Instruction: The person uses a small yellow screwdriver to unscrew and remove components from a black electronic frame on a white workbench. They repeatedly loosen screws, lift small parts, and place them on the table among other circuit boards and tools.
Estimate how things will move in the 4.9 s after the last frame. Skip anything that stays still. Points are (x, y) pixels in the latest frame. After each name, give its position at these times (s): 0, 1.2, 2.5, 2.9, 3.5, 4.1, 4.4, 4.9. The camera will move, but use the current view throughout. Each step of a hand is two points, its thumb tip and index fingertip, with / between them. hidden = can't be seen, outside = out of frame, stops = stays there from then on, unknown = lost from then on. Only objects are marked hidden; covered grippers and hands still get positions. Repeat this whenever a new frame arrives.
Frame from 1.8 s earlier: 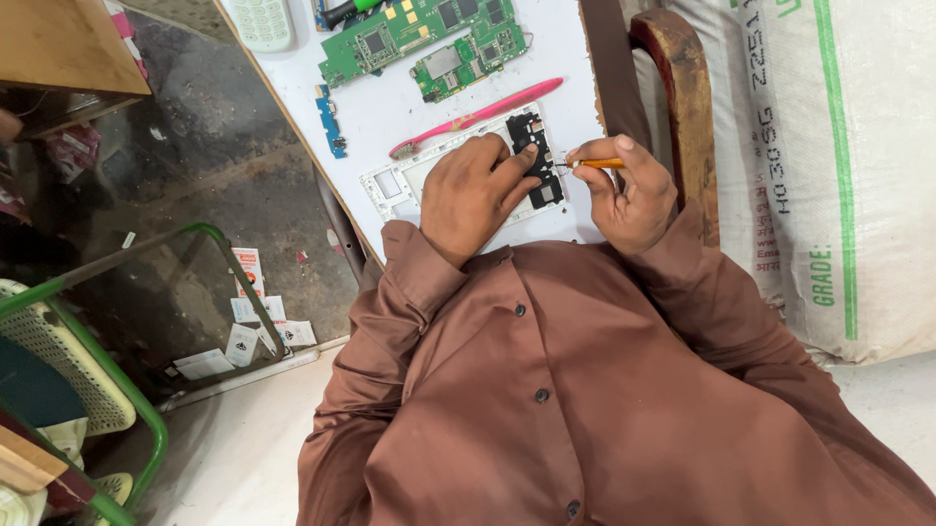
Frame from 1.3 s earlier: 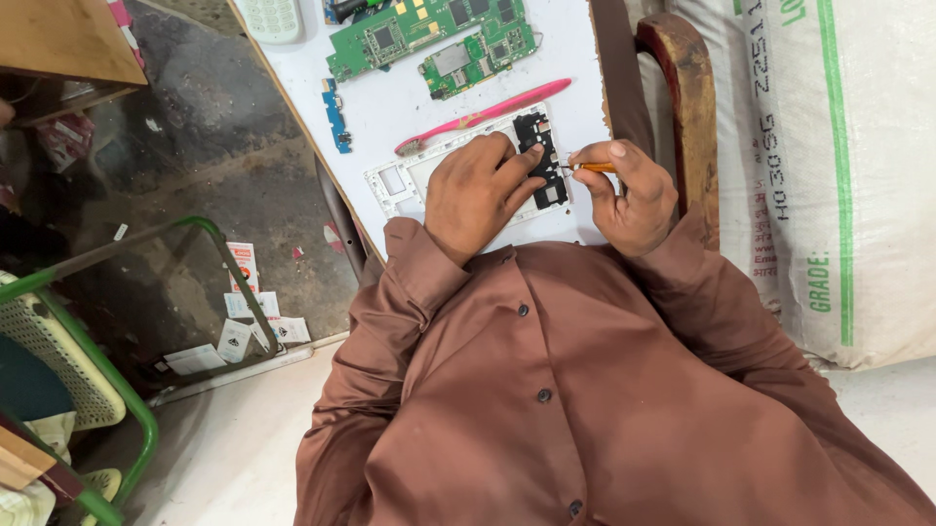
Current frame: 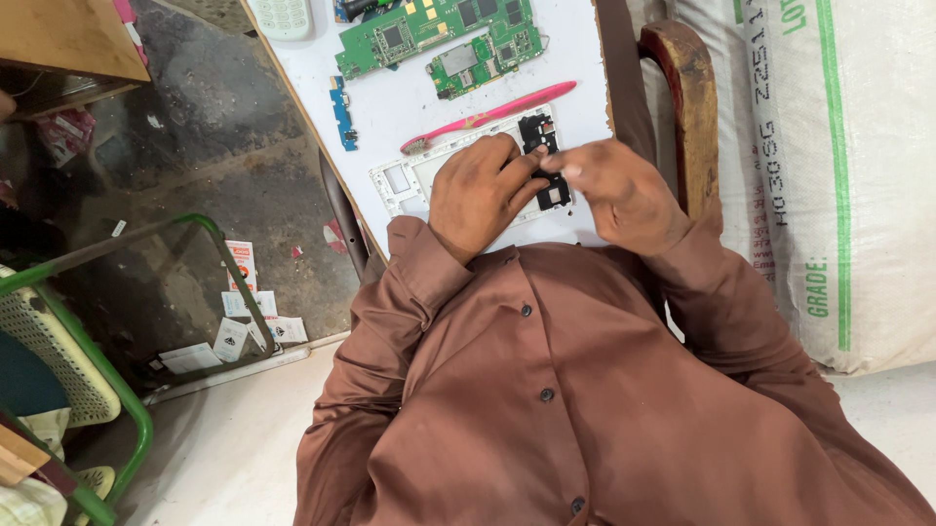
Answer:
small yellow screwdriver: (563, 169) (567, 112) (612, 138) (612, 146) (622, 143) (631, 148) stops
left hand: (545, 186)/(542, 152) (543, 140)/(535, 114) (576, 163)/(552, 133) (580, 166)/(558, 140) (586, 170)/(560, 150) (590, 173)/(562, 162) stops
right hand: (573, 180)/(571, 171) (573, 124)/(579, 98) (605, 144)/(625, 114) (605, 153)/(627, 121) (607, 148)/(625, 123) (623, 154)/(649, 122) (618, 154)/(638, 135) (618, 160)/(642, 133)

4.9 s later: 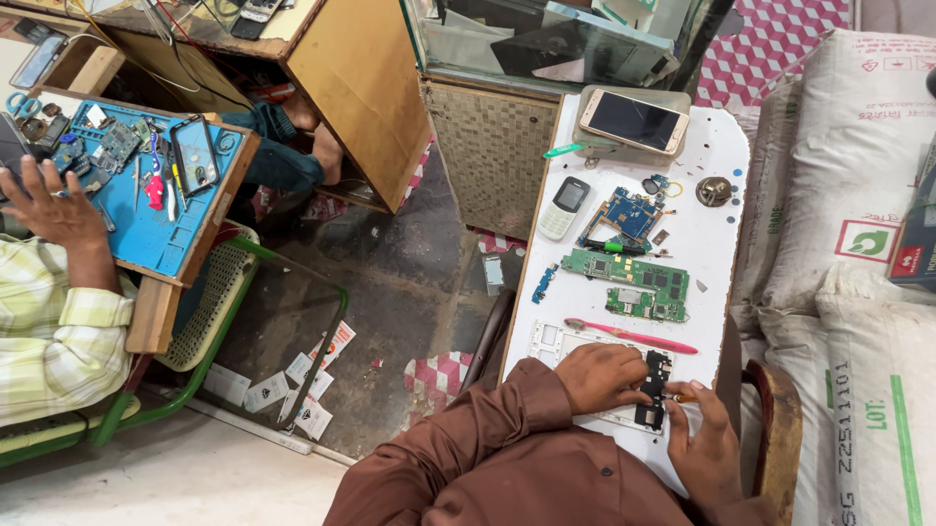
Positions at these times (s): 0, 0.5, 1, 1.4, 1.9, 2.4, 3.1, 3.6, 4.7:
small yellow screwdriver: (683, 397) (682, 403) (684, 404) (689, 404) (687, 407) (673, 407) (672, 422) (703, 419) (661, 307)
left hand: (646, 404)/(630, 383) (649, 406)/(630, 386) (649, 407)/(635, 384) (649, 408)/(634, 385) (647, 409)/(634, 386) (646, 410)/(634, 386) (641, 420)/(627, 401) (665, 413)/(648, 394) (663, 406)/(666, 386)
right hand: (670, 405)/(695, 385) (678, 411)/(698, 395) (670, 405)/(693, 392) (674, 405)/(702, 388) (673, 408)/(703, 393) (671, 406)/(680, 398) (675, 425)/(681, 419) (689, 421)/(704, 408) (652, 308)/(676, 298)

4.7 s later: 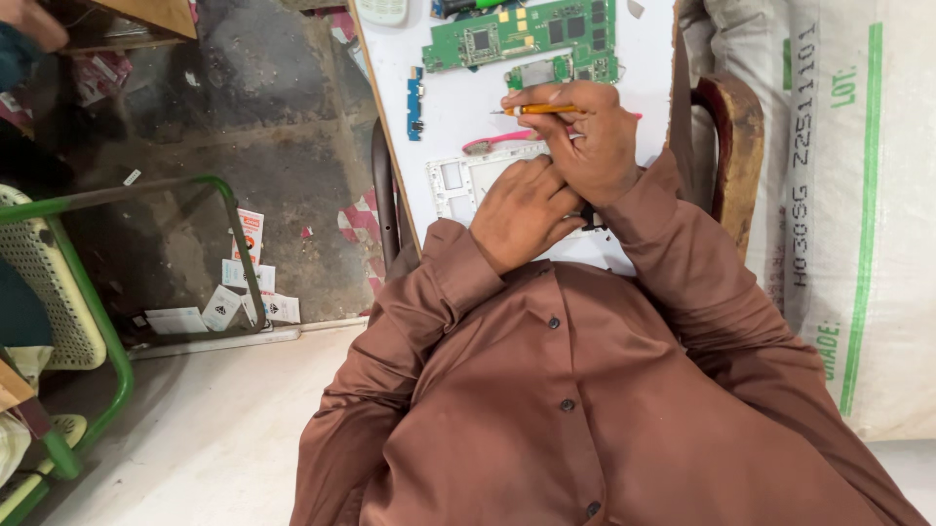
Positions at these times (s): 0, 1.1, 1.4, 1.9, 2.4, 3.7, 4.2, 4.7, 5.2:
small yellow screwdriver: (541, 110) (623, 104) (672, 150) (653, 156) (650, 161) (695, 194) (657, 190) (651, 183) (605, 155)
left hand: (578, 226)/(576, 203) (584, 206)/(575, 188) (579, 183)/(577, 150) (573, 180)/(571, 167) (571, 180)/(567, 170) (592, 203)/(599, 173) (591, 202)/(596, 171) (595, 199)/(600, 167) (582, 179)/(592, 152)
right hand: (531, 112)/(558, 90) (597, 111)/(651, 74) (645, 155)/(710, 118) (630, 164)/(685, 124) (623, 170)/(679, 131) (668, 196)/(750, 163) (632, 190)/(685, 158) (629, 183)/(677, 154) (626, 165)/(616, 150)

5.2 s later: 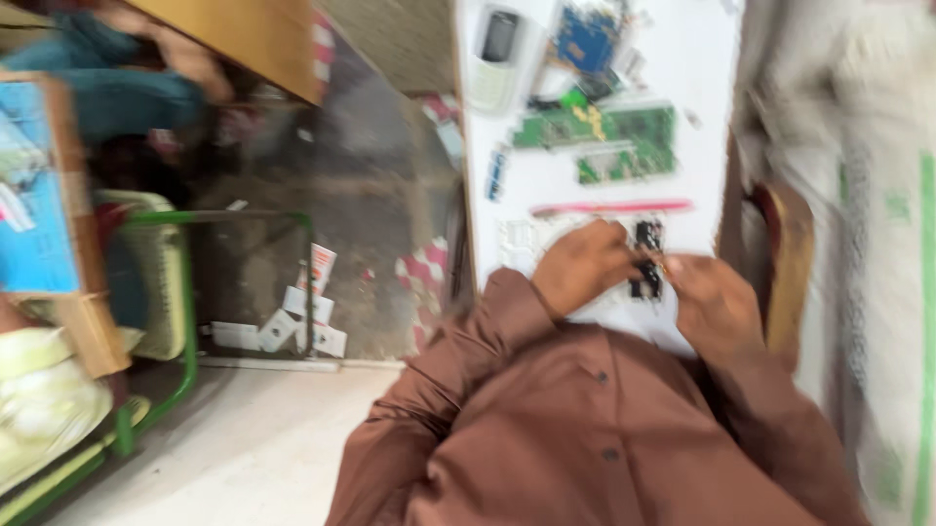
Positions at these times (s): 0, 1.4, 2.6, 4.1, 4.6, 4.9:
small yellow screwdriver: (658, 259) (702, 230) (713, 220) (719, 188) (707, 187) (710, 189)
left hand: (635, 278)/(646, 255) (668, 248)/(669, 223) (677, 234)/(680, 198) (686, 212)/(686, 179) stops
right hand: (677, 271)/(669, 256) (692, 235)/(718, 218) (694, 226)/(720, 194) (700, 199)/(725, 163) (699, 195)/(716, 159) (701, 199)/(724, 160)

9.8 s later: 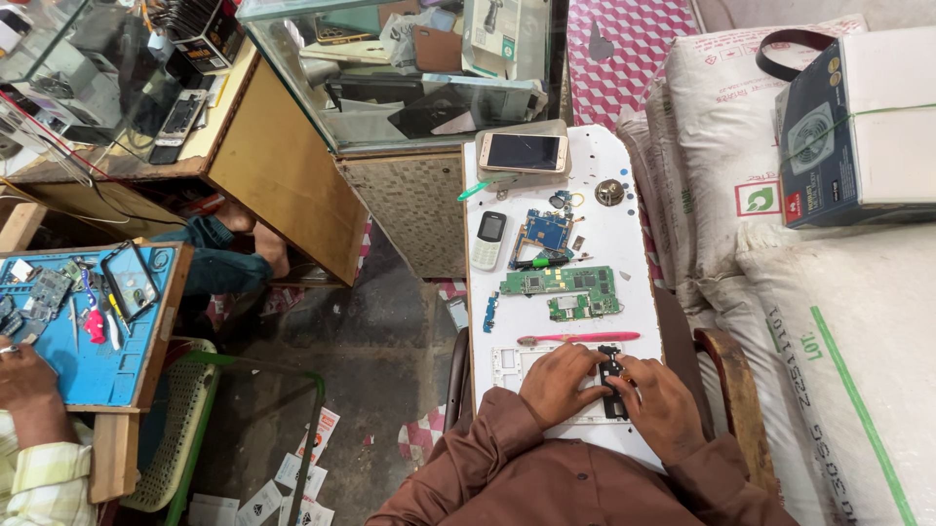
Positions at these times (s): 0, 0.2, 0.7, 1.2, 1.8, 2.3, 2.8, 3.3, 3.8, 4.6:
small yellow screwdriver: (620, 371) (613, 370) (620, 373) (623, 370) (623, 373) (618, 372) (624, 375) hidden hidden (617, 392)
right hand: (612, 381)/(622, 356) (619, 387)/(616, 358) (618, 381)/(620, 358) (619, 380)/(625, 351) (614, 379)/(624, 353) (607, 378)/(618, 351) (615, 381)/(621, 355) (612, 403)/(612, 398) (616, 393)/(612, 388) (616, 397)/(627, 400)

